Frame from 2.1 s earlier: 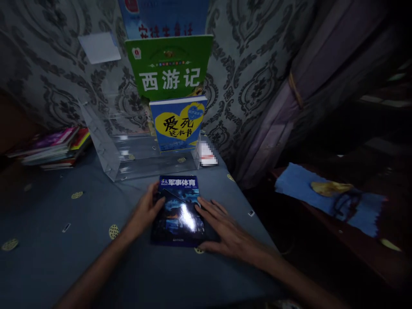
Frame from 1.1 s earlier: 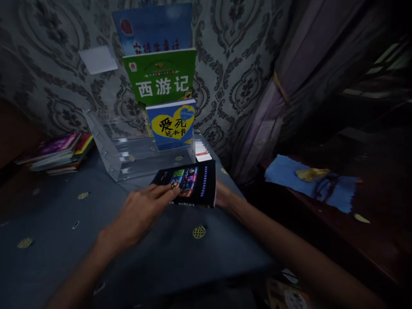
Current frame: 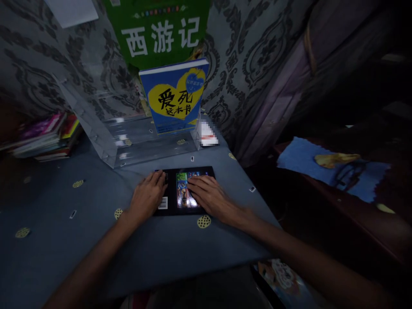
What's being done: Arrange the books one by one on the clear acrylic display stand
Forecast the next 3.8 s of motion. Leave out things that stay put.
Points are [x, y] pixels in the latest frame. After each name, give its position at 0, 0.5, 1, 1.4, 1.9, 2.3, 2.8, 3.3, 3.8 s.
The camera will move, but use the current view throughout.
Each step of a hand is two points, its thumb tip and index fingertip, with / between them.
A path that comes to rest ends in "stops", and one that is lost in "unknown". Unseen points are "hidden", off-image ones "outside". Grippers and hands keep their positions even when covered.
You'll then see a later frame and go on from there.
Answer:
dark blue military sports book: [183, 191] [187, 191] [188, 190] [188, 189] [186, 189] [185, 189] [186, 190] [186, 191] [192, 196]
left hand: [165, 184]/[166, 174] [164, 184]/[167, 174] [163, 184]/[166, 174] [164, 185]/[170, 173] [171, 227]/[189, 211] [171, 228]/[187, 212] [158, 229]/[171, 214] [157, 227]/[169, 213] [167, 192]/[166, 189]
right hand: [192, 192]/[183, 187] [175, 194]/[172, 179] [208, 181]/[202, 172] [203, 188]/[201, 172] [202, 190]/[201, 170] [194, 229]/[183, 209] [217, 228]/[204, 212] [216, 230]/[204, 214] [183, 259]/[174, 238]

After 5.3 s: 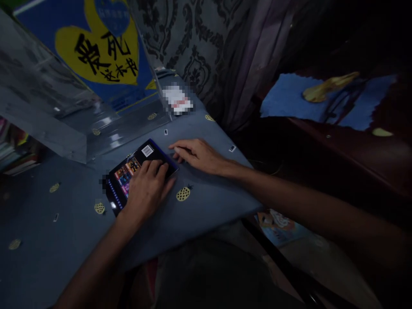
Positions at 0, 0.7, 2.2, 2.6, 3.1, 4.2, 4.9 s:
left hand: [174, 175]/[168, 167] [172, 171]/[169, 166] [121, 177]/[123, 168] [125, 183]/[126, 181] [157, 201]/[159, 192] [157, 200]/[160, 192] [128, 177]/[134, 167]
right hand: [175, 148]/[166, 150] [174, 150]/[162, 150] [176, 178]/[173, 175] [159, 147]/[159, 142] [162, 151]/[157, 141] [173, 205]/[163, 206] [159, 163]/[150, 157]

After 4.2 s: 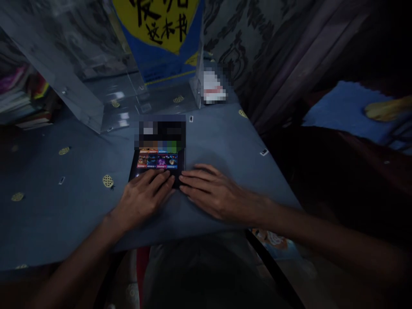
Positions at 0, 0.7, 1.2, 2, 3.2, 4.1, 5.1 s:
dark blue military sports book: [158, 153] [159, 155] [160, 156] [171, 206] [160, 118] [157, 47] outside
left hand: [171, 187]/[176, 180] [145, 156]/[151, 148] [141, 150]/[147, 142] [152, 205]/[155, 184] [138, 124]/[156, 132] [123, 50]/[143, 74] outside
right hand: [189, 196]/[177, 194] [179, 149]/[170, 140] [178, 141]/[170, 131] [194, 218]/[183, 202] [180, 87]/[183, 115] outside/[194, 50] outside

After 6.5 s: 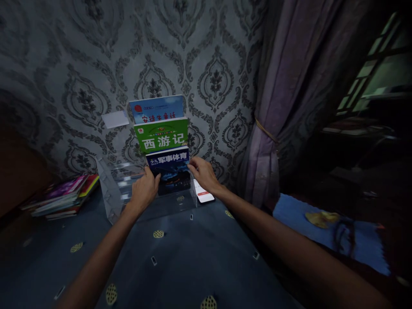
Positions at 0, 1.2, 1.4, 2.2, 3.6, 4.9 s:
pink and purple book: [59, 190] [59, 190] [59, 190] [57, 189] [98, 283] [195, 268]
left hand: [158, 175]/[149, 171] [159, 176]/[152, 172] [158, 177]/[151, 171] [73, 193]/[65, 189] [106, 272]/[107, 273] [166, 248]/[171, 234]
right hand: [188, 164]/[187, 167] [188, 168]/[187, 166] [188, 169]/[187, 163] [196, 194]/[198, 188] [196, 214]/[198, 211] [197, 230]/[193, 229]

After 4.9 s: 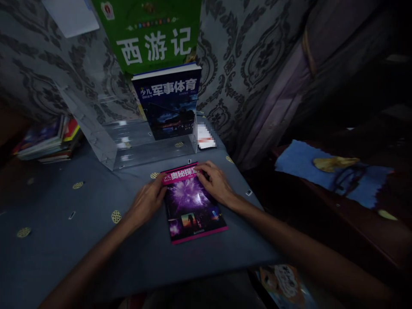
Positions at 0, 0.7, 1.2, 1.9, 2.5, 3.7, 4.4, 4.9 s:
left hand: [165, 187]/[169, 176] [167, 186]/[169, 176] [168, 185]/[169, 176] [200, 186]/[206, 178] [217, 236]/[226, 222] [161, 182]/[169, 179] [164, 182]/[164, 171] [171, 178]/[170, 172]
right hand: [196, 172]/[191, 171] [174, 189]/[169, 175] [194, 173]/[185, 165] [199, 162]/[191, 158] [198, 165]/[190, 160] [179, 243]/[162, 240] [192, 197]/[187, 182] [200, 182]/[199, 166]

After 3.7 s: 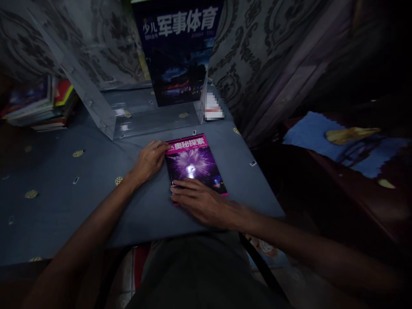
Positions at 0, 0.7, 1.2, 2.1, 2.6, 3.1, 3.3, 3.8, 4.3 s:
left hand: [165, 151]/[173, 149] [168, 151]/[168, 140] [177, 142]/[176, 138] [164, 186]/[185, 181] [170, 159]/[174, 149] [178, 156]/[180, 146] [192, 161]/[199, 151] [206, 191]/[220, 186] [178, 191]/[189, 179]
right hand: [183, 204]/[167, 202] [197, 166]/[192, 152] [206, 151]/[205, 135] [218, 169]/[200, 168] [182, 160]/[167, 146] [203, 143]/[191, 135] [203, 142]/[192, 135] [200, 146]/[191, 135] [207, 170]/[200, 157]

